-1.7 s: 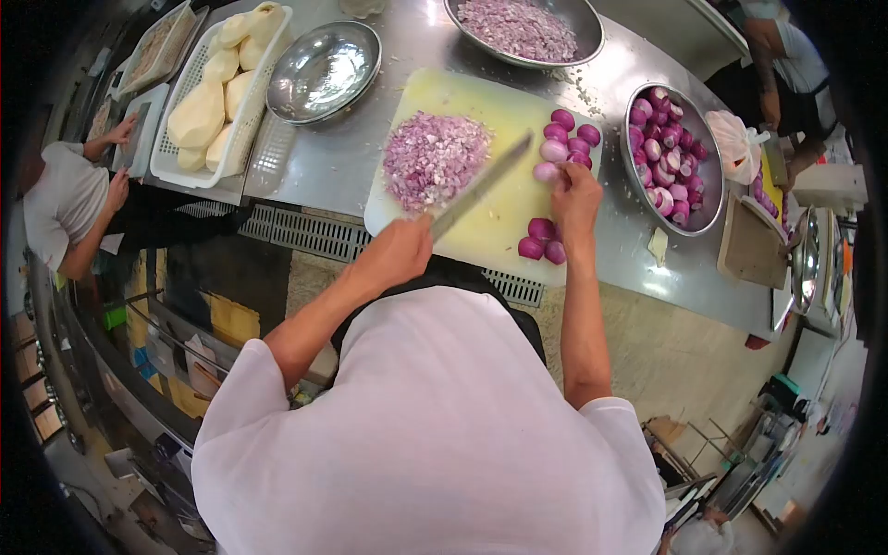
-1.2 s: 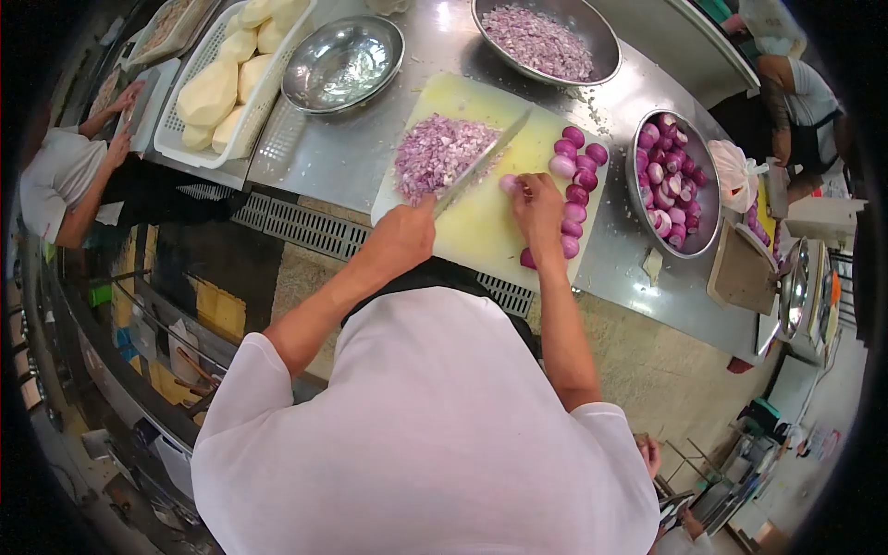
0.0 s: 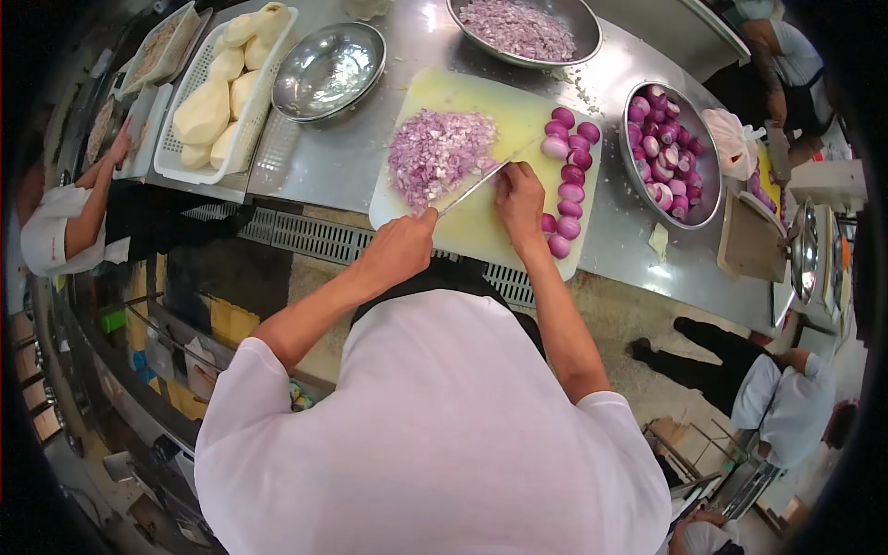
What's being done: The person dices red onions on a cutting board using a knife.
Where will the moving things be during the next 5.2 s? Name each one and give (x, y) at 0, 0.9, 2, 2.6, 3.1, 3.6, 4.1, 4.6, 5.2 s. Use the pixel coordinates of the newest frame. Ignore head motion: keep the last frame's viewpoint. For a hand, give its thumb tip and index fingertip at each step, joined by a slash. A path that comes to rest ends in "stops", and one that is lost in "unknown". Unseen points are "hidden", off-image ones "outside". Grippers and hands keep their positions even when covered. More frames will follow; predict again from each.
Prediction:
steel kitchen knife: (480, 182) (481, 189) (469, 175) (482, 184) (466, 175) (472, 188) (480, 194) (486, 208) (479, 185)
red onion half: (545, 222) (545, 222) (545, 222) (545, 222) (545, 222) (545, 222) (543, 223) (541, 223) (493, 181)
left hand: (421, 228)/(423, 220) (424, 235)/(423, 230) (416, 225)/(417, 216) (423, 231)/(422, 227) (416, 222)/(413, 218) (419, 233)/(415, 231) (422, 237)/(420, 234) (434, 241)/(428, 240) (429, 228)/(430, 220)
right hand: (503, 172)/(501, 164) (509, 180)/(506, 172) (508, 177)/(506, 170) (504, 175)/(503, 170) (502, 174)/(500, 168) (502, 177)/(502, 175) (523, 186)/(523, 181) (551, 229)/(547, 214) (502, 177)/(501, 173)

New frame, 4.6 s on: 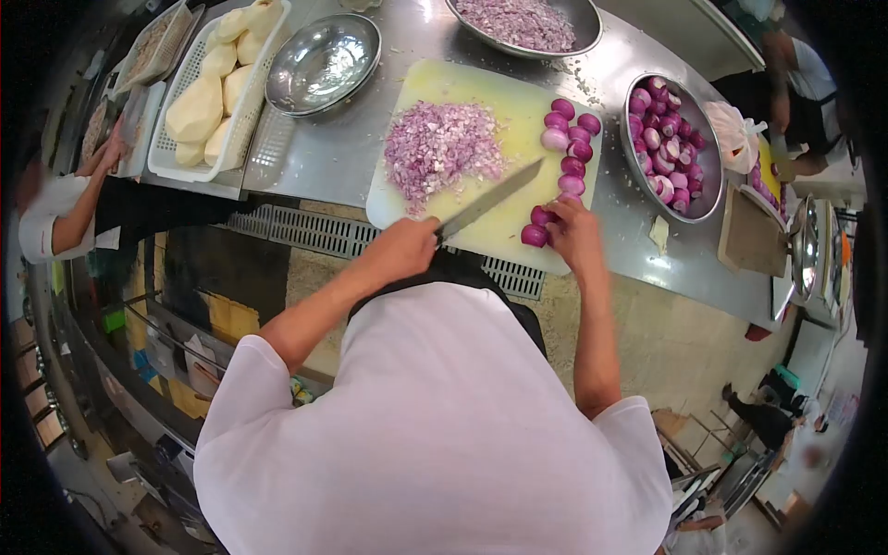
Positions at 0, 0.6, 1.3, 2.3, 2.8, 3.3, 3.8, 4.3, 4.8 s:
steel kitchen knife: (486, 201) (477, 178) (480, 181) (484, 184) (487, 185) (485, 184) (475, 179) (479, 185) (467, 181)
red onion half: (541, 216) (492, 174) stops
left hand: (433, 235)/(426, 234) (428, 223)/(428, 215) (424, 232)/(423, 226) (424, 231)/(422, 226) (428, 236)/(425, 231) (426, 234)/(423, 228) (420, 228)/(419, 222) (421, 233)/(420, 227) (415, 234)/(411, 228)
right hand: (551, 223)/(548, 207) (501, 170)/(500, 165) (503, 174)/(502, 167) (506, 178)/(507, 174) stops

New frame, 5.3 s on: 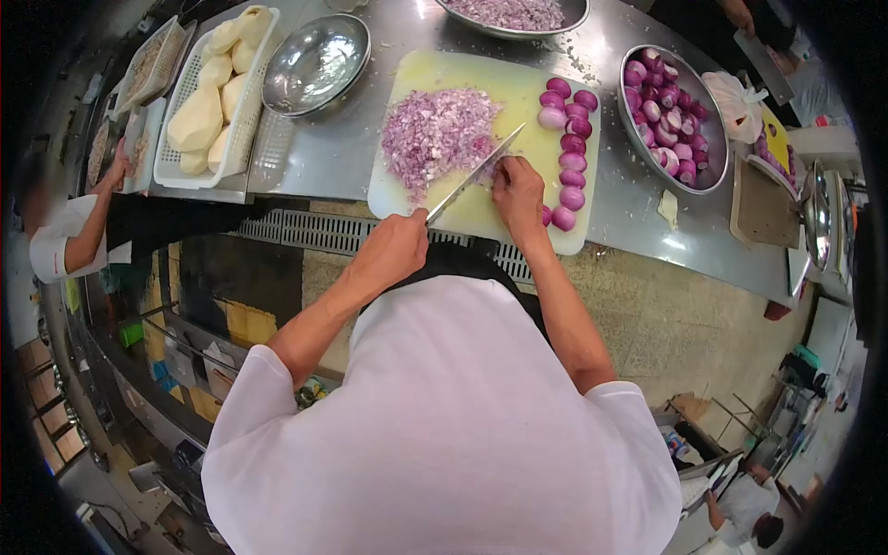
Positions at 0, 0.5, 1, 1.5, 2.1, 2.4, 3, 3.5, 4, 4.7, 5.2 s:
steel kitchen knife: (473, 176) (488, 176) (483, 167) (465, 163) (463, 141) (478, 150) (488, 140) (501, 133) (505, 132) (513, 129) (509, 123)
dark red onion half: (542, 215) (542, 215) (542, 215) (532, 207) (502, 173) (487, 162) (488, 163) (493, 162) stops
left hand: (420, 229)/(416, 225) (430, 226)/(427, 225) (427, 214)/(427, 208) (422, 210)/(419, 199) (414, 203)/(410, 195) (425, 210)/(426, 200) (444, 200)/(442, 195) (462, 188)/(461, 179) (473, 187)/(466, 187) (478, 184)/(472, 180) (475, 177)/(470, 173)
right hand: (502, 168)/(502, 164) (508, 174)/(510, 171) (556, 189)/(556, 180) (535, 217)/(540, 199) (509, 179)/(514, 168) (496, 159)/(494, 151) (496, 164)/(492, 155) (500, 165)/(498, 157) (505, 163)/(503, 158) stops

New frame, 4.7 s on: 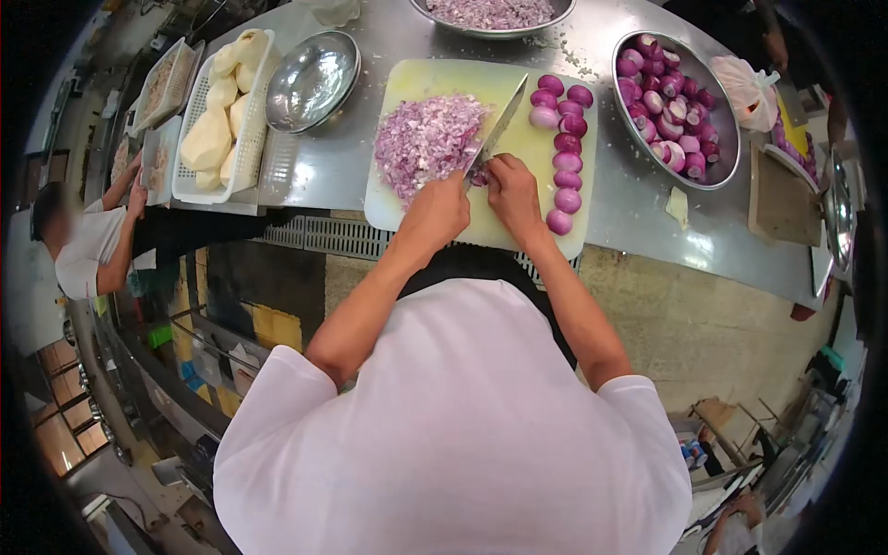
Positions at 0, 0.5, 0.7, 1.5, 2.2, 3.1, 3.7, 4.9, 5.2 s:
steel kitchen knife: (495, 133) (491, 127) (493, 128) (484, 120) (475, 127) (487, 124) (482, 123) (471, 140) (468, 139)
left hand: (461, 192)/(457, 188) (460, 185)/(456, 181) (465, 186)/(461, 181) (459, 183)/(455, 180) (456, 189)/(450, 187) (470, 182)/(466, 180) (470, 183)/(464, 183) (449, 192)/(444, 190) (446, 191)/(440, 184)
right hand: (494, 171)/(492, 167) (493, 169)/(491, 167) (493, 169)/(492, 165) (486, 165)/(483, 162) (488, 172)/(485, 168) (495, 175)/(494, 174) (523, 170)/(517, 127) (524, 166)/(542, 203) (466, 215)/(497, 215)

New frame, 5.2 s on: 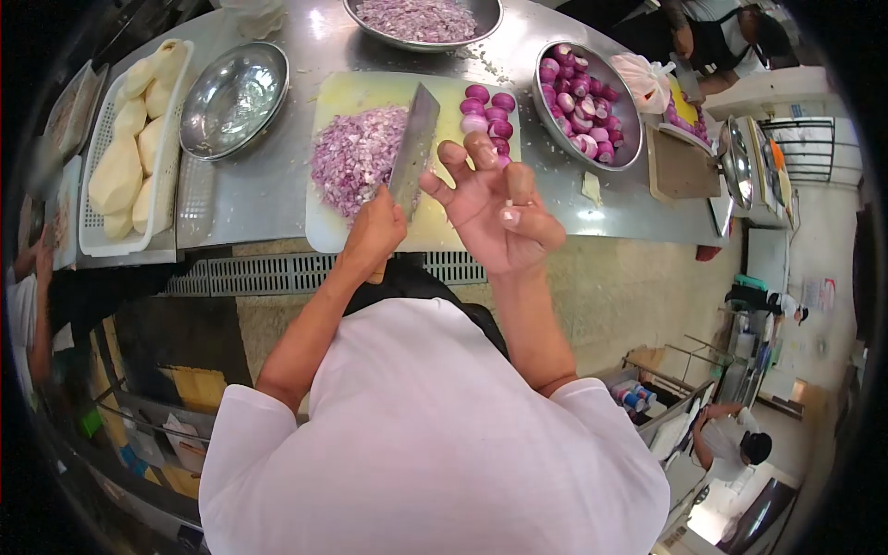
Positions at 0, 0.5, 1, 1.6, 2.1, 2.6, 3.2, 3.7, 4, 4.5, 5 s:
steel kitchen knife: (413, 150) (412, 150) (406, 154) (400, 174) (407, 158) (412, 167) (415, 177) (416, 179) (417, 186) (426, 183) (420, 176)
red onion half: (499, 217) (499, 217) (499, 217) (499, 217) (485, 215) (418, 173) stops
left hand: (397, 203)/(386, 198) (397, 207)/(390, 199) (373, 210)/(367, 204) (354, 226)/(351, 217) (372, 223)/(367, 216) (378, 235)/(376, 223) (377, 242)/(375, 234) (376, 243)/(375, 232) (379, 251)/(376, 240) (383, 253)/(382, 241) (377, 247)/(374, 237)
right hand: (505, 215)/(523, 214) (483, 242)/(502, 231) (563, 256)/(553, 244) (551, 235)/(558, 247) (488, 222)/(493, 207) (428, 170)/(424, 163) (426, 172)/(421, 165) (429, 177)/(424, 166) stops

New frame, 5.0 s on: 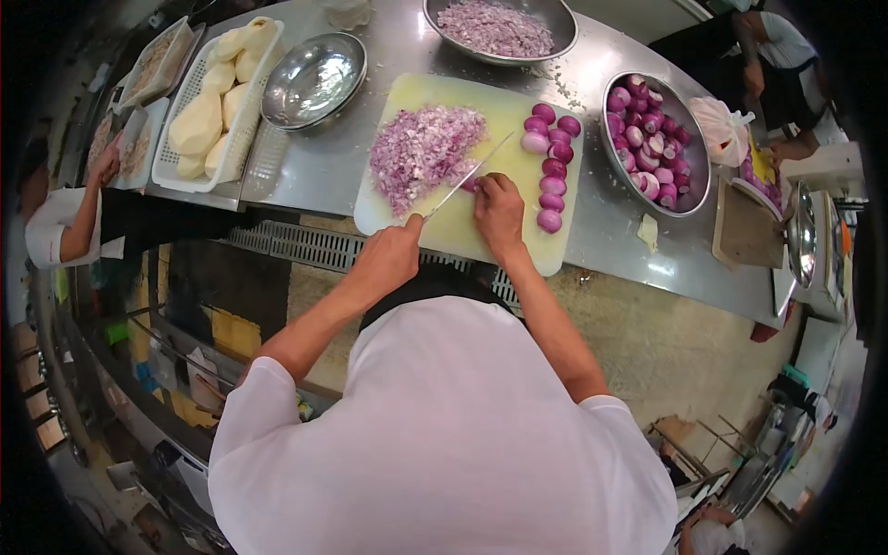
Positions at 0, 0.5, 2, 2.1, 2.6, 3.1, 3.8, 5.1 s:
steel kitchen knife: (465, 180) (465, 187) (468, 198) (467, 199) (470, 195) (455, 191) (464, 163) (476, 179)
pale red onion half: (534, 142) (534, 142) (534, 142) (534, 142) (534, 142) (534, 142) (485, 165) (497, 170)
left hand: (409, 238)/(410, 229) (412, 240)/(411, 233) (416, 250)/(413, 246) (417, 246)/(414, 243) (418, 244)/(415, 238) (408, 238)/(403, 234) (422, 225)/(423, 213) (421, 239)/(424, 228)
right hand: (480, 185)/(479, 178) (479, 184)/(477, 179) (490, 192)/(489, 189) (488, 193)/(488, 189) (512, 200)/(511, 196) (559, 160)/(559, 151) (494, 164)/(491, 154) (501, 176)/(500, 166)

